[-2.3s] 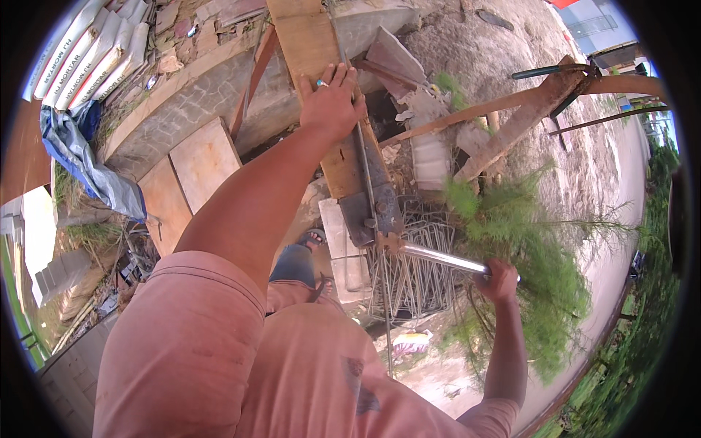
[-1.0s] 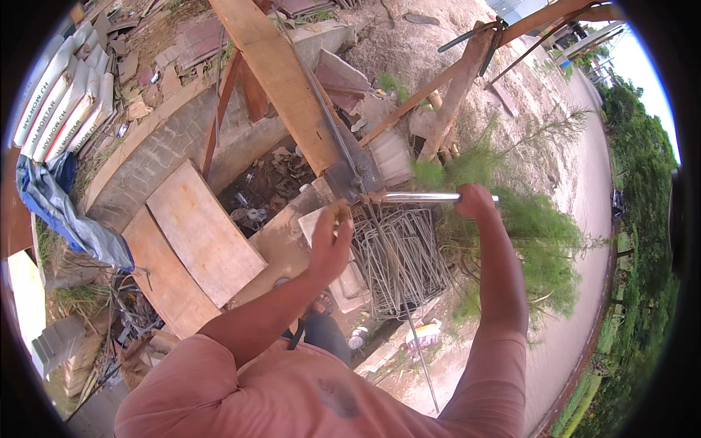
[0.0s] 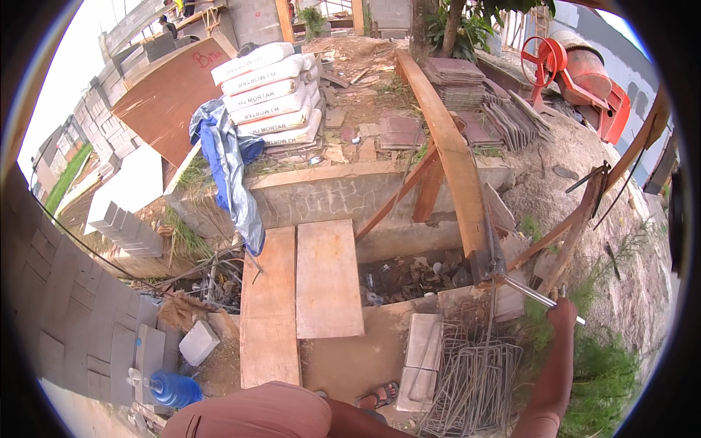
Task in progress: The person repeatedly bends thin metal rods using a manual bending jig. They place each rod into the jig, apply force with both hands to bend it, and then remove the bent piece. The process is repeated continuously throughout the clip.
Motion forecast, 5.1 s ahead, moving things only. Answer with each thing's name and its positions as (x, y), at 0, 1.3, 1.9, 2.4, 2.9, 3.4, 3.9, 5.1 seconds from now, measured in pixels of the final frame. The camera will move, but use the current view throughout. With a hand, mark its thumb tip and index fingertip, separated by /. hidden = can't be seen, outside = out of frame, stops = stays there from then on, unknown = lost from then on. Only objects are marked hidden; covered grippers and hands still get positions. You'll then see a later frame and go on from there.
thin steel rebar rod: (493, 293) (460, 275) (468, 265) (469, 271) (500, 133) (483, 205) (489, 245) (484, 240)
chrome pipe bending lever: (533, 295) (488, 318) (472, 320) (477, 326) (589, 287) (553, 301) (536, 319) (513, 356)
left hand: (467, 422)/(462, 432) (279, 298)/(272, 296) (310, 214)/(301, 213) (367, 265)/(361, 259) (345, 213)/(330, 221) (337, 256)/(323, 265) (372, 243)/(357, 249) (378, 220)/(362, 219)
right hand: (556, 308)/(557, 307) (481, 362)/(489, 373) (443, 373)/(444, 384) (449, 373)/(453, 385) (548, 337)/(557, 337) (519, 349)/(519, 357) (494, 363)/(493, 376) (527, 394)/(530, 397)

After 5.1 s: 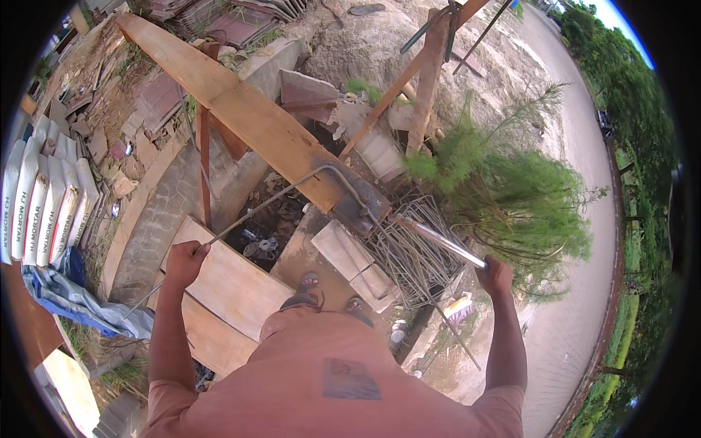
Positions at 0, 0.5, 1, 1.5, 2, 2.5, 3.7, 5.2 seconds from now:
thin steel rebar rod: (329, 168) (328, 169) (326, 167) (329, 165) (347, 199) (333, 159) (337, 163) outside
chrome pipe bending lever: (440, 240) (439, 219) (430, 211) (412, 183) (424, 193) (409, 253) (408, 278) (492, 274)
left hand: (208, 246)/(197, 258) (205, 250)/(195, 263) (209, 248)/(203, 260) (367, 289)/(358, 279) (391, 329)/(394, 340) (277, 320)/(267, 325) (211, 247)/(205, 236) unknown
right hand: (480, 265)/(485, 265) (479, 208)/(480, 206) (470, 198)/(469, 195) (452, 181)/(452, 179) (461, 208)/(460, 204) (430, 286)/(441, 282) (416, 330)/(426, 336) (424, 310)/(423, 305)

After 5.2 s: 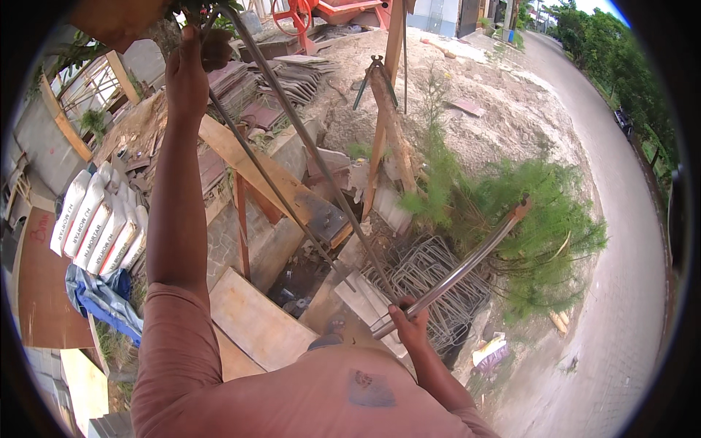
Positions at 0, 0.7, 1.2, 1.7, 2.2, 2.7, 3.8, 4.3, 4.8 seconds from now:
thin steel rebar rod: (263, 68) (281, 114) (270, 141) (278, 170) (271, 165) (272, 164) (289, 189) (288, 190) (292, 178)
chrome pipe bending lever: (460, 272) (414, 216) (408, 213) (395, 221) (384, 211) (382, 215) (420, 243) (417, 243) (406, 273)
left hand: (187, 30)/(209, 36) (248, 63)/(253, 75) (228, 126)/(222, 142) (253, 177)/(249, 177) (245, 166)/(243, 166) (260, 171)/(248, 166) (256, 175)/(255, 165) (255, 176)/(250, 165) (261, 162)/(249, 153)
right hand: (389, 310)/(393, 308) (373, 247)/(376, 252) (383, 259)/(387, 254) (383, 284)/(387, 275) (368, 259)/(371, 255) (369, 255)/(370, 255) (454, 208)/(453, 207) (449, 209)/(447, 207) (453, 288)/(454, 288)

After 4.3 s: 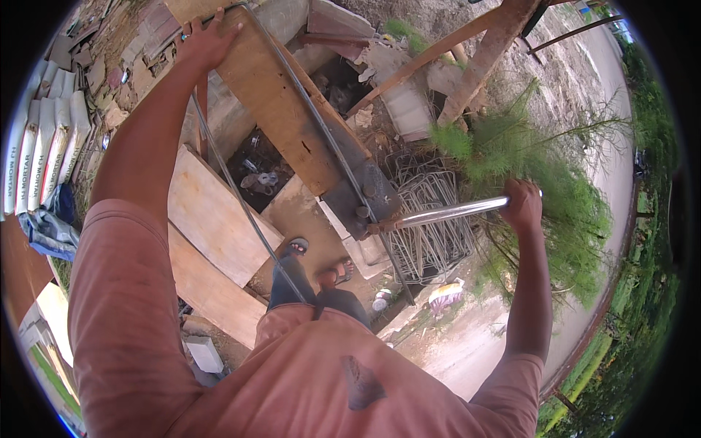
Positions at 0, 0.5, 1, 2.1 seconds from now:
thin steel rebar rod: (278, 54) (288, 41) (298, 38) (280, 46)
chrome pipe bending lever: (451, 211) (426, 251) (367, 282) (253, 203)
left hand: (228, 35)/(223, 16) (242, 14)/outside (250, 15)/outside (247, 28)/(231, 7)
right hand: (508, 197)/(508, 195) (471, 300)/(472, 300) (357, 354)/(361, 363) (293, 270)/(298, 265)

